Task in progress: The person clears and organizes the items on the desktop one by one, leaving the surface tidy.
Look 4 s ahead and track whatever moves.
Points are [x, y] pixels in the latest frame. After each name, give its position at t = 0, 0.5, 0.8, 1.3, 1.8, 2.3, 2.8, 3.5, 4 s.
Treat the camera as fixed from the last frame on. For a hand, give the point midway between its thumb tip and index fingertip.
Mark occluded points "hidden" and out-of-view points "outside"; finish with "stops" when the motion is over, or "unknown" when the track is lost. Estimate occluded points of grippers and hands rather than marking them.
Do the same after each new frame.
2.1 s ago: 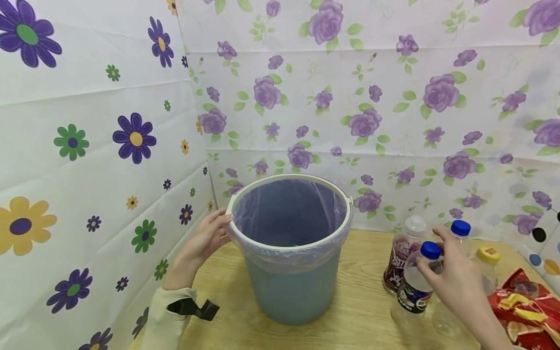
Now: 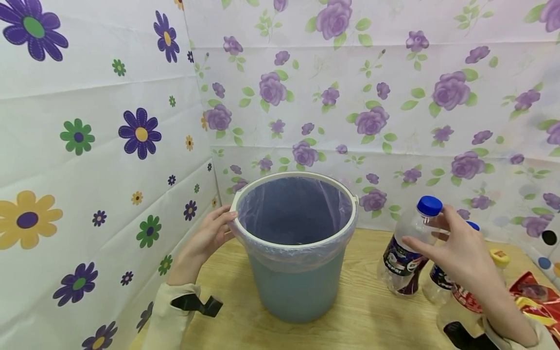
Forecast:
clear Pepsi bottle with blue cap: [407, 251] [404, 233] [404, 219] [402, 201] [396, 176] [362, 179] [328, 221] [294, 243] [294, 243]
right hand: [407, 224] [409, 206] [410, 193] [409, 168] [405, 143] [376, 150] [357, 166] [404, 195] [413, 213]

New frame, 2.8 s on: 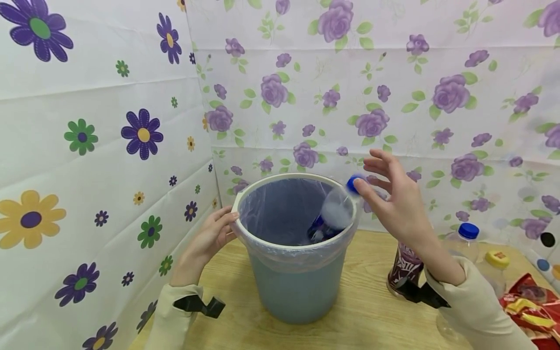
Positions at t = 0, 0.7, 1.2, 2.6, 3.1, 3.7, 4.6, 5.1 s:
clear Pepsi bottle with blue cap: [329, 222] [294, 244] [294, 244] hidden hidden hidden hidden hidden
purple-labelled bottle with white cap: [405, 263] [405, 263] [405, 263] [408, 244] [404, 234] [396, 216] [393, 180] [380, 151]
right hand: [358, 168] [404, 197] [413, 215] [410, 205] [409, 191] [404, 171] [401, 127] [395, 99]

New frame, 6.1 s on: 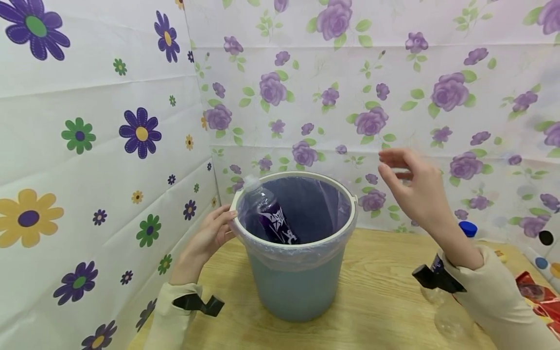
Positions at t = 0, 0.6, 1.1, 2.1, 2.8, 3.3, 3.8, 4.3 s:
red-labelled bottle with yellow cap: [458, 308] [458, 308] [458, 308] [474, 293] [468, 288] [464, 280] [457, 264] [449, 243]
right hand: [373, 161] [416, 195] [452, 208] [470, 259] [456, 262] [456, 251] [456, 234] [449, 215]

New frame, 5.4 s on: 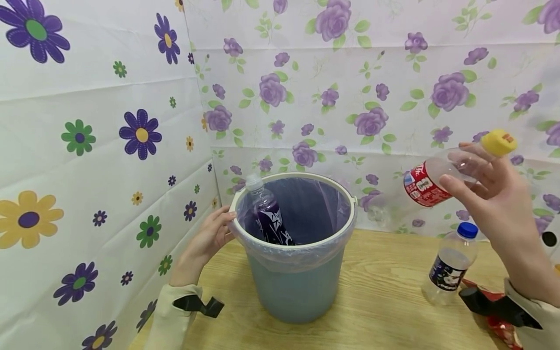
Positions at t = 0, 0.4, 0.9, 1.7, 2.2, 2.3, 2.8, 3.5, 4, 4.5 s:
red-labelled bottle with yellow cap: [429, 182] [425, 166] [379, 169] [326, 233] stops
right hand: [443, 163] [442, 146] [395, 150] [386, 178] [414, 193] [420, 193] [444, 203] [463, 210] [460, 224] [455, 238]

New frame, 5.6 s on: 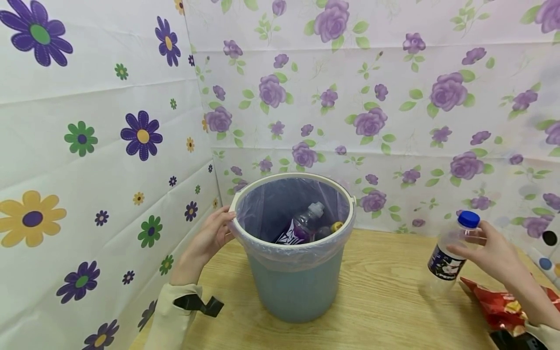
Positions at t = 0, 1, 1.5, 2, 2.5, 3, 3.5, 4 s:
clear Pepsi bottle with blue cap: [450, 257] [428, 211] [413, 183] [386, 167] [332, 187] [286, 235] stops
right hand: [448, 232] [442, 191] [442, 166] [419, 154] [356, 170] [359, 172] [378, 189] [401, 214]

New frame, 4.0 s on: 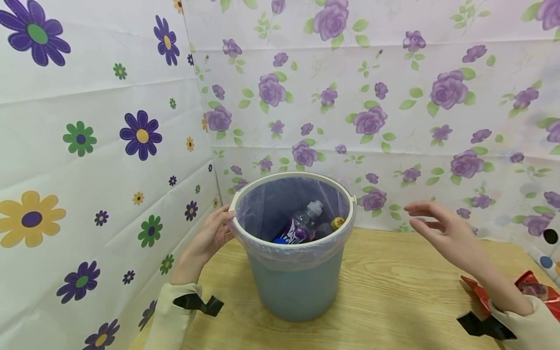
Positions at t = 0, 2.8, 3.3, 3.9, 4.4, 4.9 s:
red snack bag: [526, 299] hidden hidden [484, 258] [462, 245] [445, 233]

